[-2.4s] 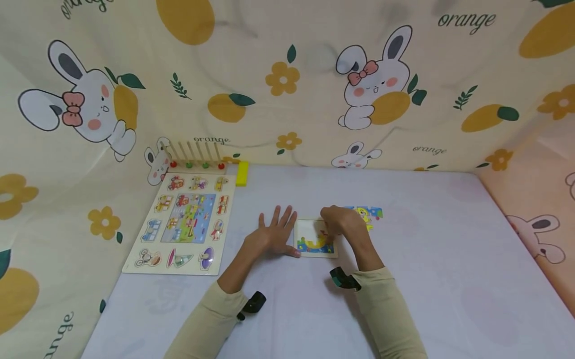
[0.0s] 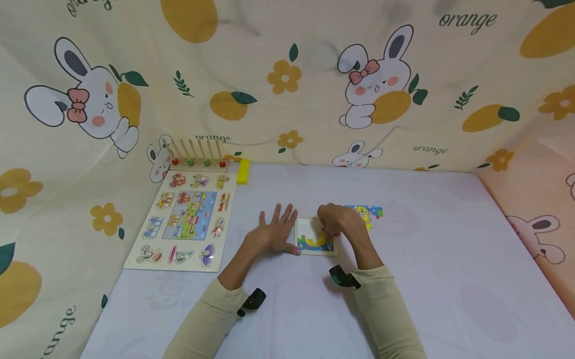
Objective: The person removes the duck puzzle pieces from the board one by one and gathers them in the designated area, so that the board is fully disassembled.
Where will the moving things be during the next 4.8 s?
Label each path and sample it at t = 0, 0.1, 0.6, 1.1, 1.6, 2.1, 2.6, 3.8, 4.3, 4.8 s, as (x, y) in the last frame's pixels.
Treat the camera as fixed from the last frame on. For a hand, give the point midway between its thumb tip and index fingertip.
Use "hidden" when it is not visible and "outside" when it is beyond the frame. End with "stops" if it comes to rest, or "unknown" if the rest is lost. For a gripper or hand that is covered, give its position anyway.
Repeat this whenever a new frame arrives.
yellow and pink duck puzzle piece: (326, 233) (326, 234) (322, 231) (319, 216) (343, 211) (378, 213) (383, 218) (382, 218) stops
right hand: (332, 236) (332, 236) (326, 228) (324, 212) (350, 208) (384, 210) (388, 220) (385, 222) (383, 221) (376, 214)

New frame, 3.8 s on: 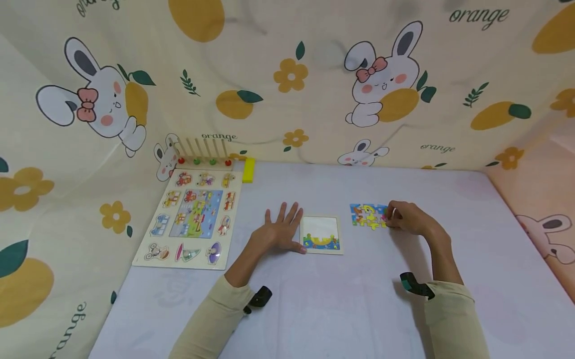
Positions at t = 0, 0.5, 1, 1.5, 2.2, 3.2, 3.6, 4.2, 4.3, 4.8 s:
blue and green duck puzzle piece: (308, 241) (308, 241) (308, 241) (308, 241) (308, 241) (308, 241) (309, 240) (327, 230) (338, 228) (361, 234)
right hand: (391, 221) (390, 220) (382, 214) (358, 217) (327, 218) (317, 238) (317, 239) (334, 225) (344, 223) (365, 229)

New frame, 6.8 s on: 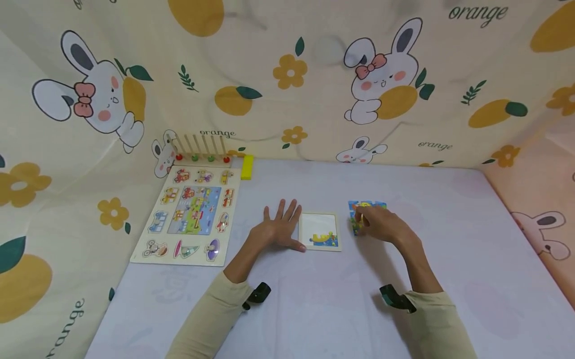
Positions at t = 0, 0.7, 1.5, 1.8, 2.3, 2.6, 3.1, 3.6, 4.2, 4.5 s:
yellow duck body puzzle piece: (319, 239) (319, 239) (318, 239) (319, 238) (367, 221) (377, 226) (373, 230) stops
right hand: (362, 228) (332, 237) (329, 241) (330, 239) (376, 222) (384, 225) (381, 228) (380, 232) stops

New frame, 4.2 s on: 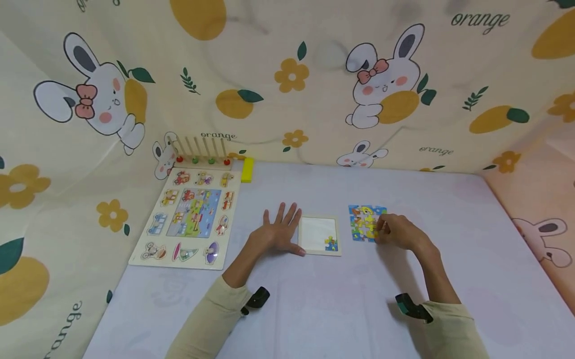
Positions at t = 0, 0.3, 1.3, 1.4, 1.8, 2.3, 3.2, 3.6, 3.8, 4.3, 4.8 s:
blue and yellow duck puzzle corner piece: (332, 245) (332, 245) (332, 245) (332, 245) (332, 245) (329, 244) (330, 244) (332, 243) (336, 238) (382, 222) (392, 234)
right hand: (381, 236) (382, 238) (373, 229) (365, 229) (337, 237) (334, 247) (335, 246) (336, 243) (341, 236) (387, 220) (397, 232)

